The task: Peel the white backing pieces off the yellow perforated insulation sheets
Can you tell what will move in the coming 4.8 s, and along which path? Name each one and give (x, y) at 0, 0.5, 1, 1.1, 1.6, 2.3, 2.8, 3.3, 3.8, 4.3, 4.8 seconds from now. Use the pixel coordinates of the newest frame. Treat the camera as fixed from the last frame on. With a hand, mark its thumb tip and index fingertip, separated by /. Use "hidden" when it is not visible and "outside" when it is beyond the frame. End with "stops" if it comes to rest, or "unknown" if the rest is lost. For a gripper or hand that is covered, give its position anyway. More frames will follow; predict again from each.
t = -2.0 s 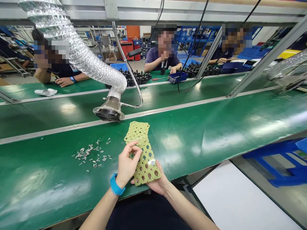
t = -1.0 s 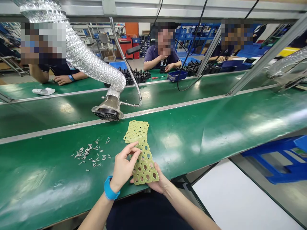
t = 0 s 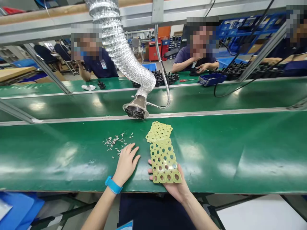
yellow perforated sheet with green back: (165, 163) (150, 154) (149, 159) (149, 162) (152, 166) (154, 167) (161, 159) (142, 164) (150, 158) (160, 161) (158, 162)
left hand: (138, 155)/(140, 148) (127, 155)/(132, 154) (133, 151)/(138, 151) (139, 150)/(143, 151) (150, 154)/(152, 160) (152, 155)/(153, 160) (132, 152)/(131, 150) (126, 155)/(129, 155) (126, 152)/(127, 152) (134, 151)/(134, 148) (149, 145)/(149, 144)
right hand: (175, 159)/(156, 157) (161, 147)/(142, 149) (161, 154)/(142, 156) (158, 159)/(142, 159) (160, 168)/(147, 158) (162, 171)/(147, 158) (172, 160)/(153, 154) (137, 191)/(149, 153) (145, 179)/(158, 148) (169, 165)/(154, 150) (169, 158)/(151, 156)

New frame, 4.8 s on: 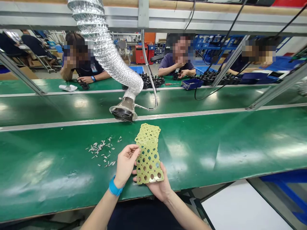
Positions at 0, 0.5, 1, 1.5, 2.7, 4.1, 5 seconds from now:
yellow perforated sheet with green back: (149, 164) (148, 167) (149, 168) (149, 168) (149, 169) (146, 169) (146, 171)
left hand: (140, 148)/(139, 146) (140, 148)/(140, 147) (145, 145)/(147, 146) (145, 145)/(146, 146) (144, 146)/(145, 147) (141, 149)/(145, 150) (143, 149)/(145, 154)
right hand: (160, 159)/(142, 159) (159, 161)/(139, 162) (159, 162)/(140, 162) (160, 163)/(140, 164) (159, 166)/(140, 164) (156, 173)/(138, 165) (154, 175)/(139, 164)

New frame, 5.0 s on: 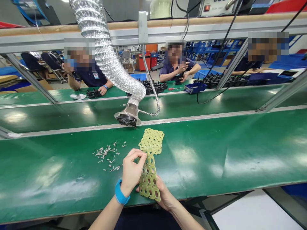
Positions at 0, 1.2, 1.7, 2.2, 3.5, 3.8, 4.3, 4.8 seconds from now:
yellow perforated sheet with green back: (149, 176) (148, 174) (147, 174) (147, 172) (151, 169) stops
left hand: (146, 154)/(147, 159) (143, 153)/(145, 158) (143, 153)/(145, 158) (115, 161)/(119, 160) (107, 171)/(108, 173) (108, 169)/(107, 174) (140, 173)/(143, 175) (151, 178)/(152, 185)
right hand: (157, 180)/(142, 170) (156, 173)/(142, 171) (156, 171)/(142, 171) (157, 168)/(141, 165) (163, 161)/(143, 162) (164, 161)/(143, 162) (164, 162)/(145, 162) (164, 162)/(149, 161)

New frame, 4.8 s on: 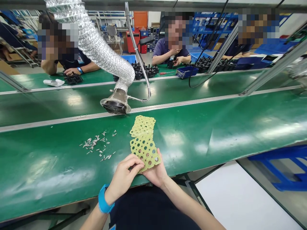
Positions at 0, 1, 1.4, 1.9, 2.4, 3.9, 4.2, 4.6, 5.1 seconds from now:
left hand: (143, 163)/(144, 169) (142, 164)/(143, 160) (142, 164)/(143, 160) (142, 163)/(142, 160) (142, 164)/(143, 160) (134, 163)/(137, 158) (115, 152)/(115, 152) (117, 154)/(119, 156) (134, 160)/(140, 161)

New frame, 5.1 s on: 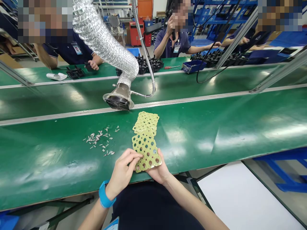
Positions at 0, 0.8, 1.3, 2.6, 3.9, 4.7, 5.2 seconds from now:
left hand: (138, 157)/(143, 158) (137, 159)/(142, 154) (134, 159)/(140, 156) (136, 159)/(140, 152) (142, 155)/(140, 148) stops

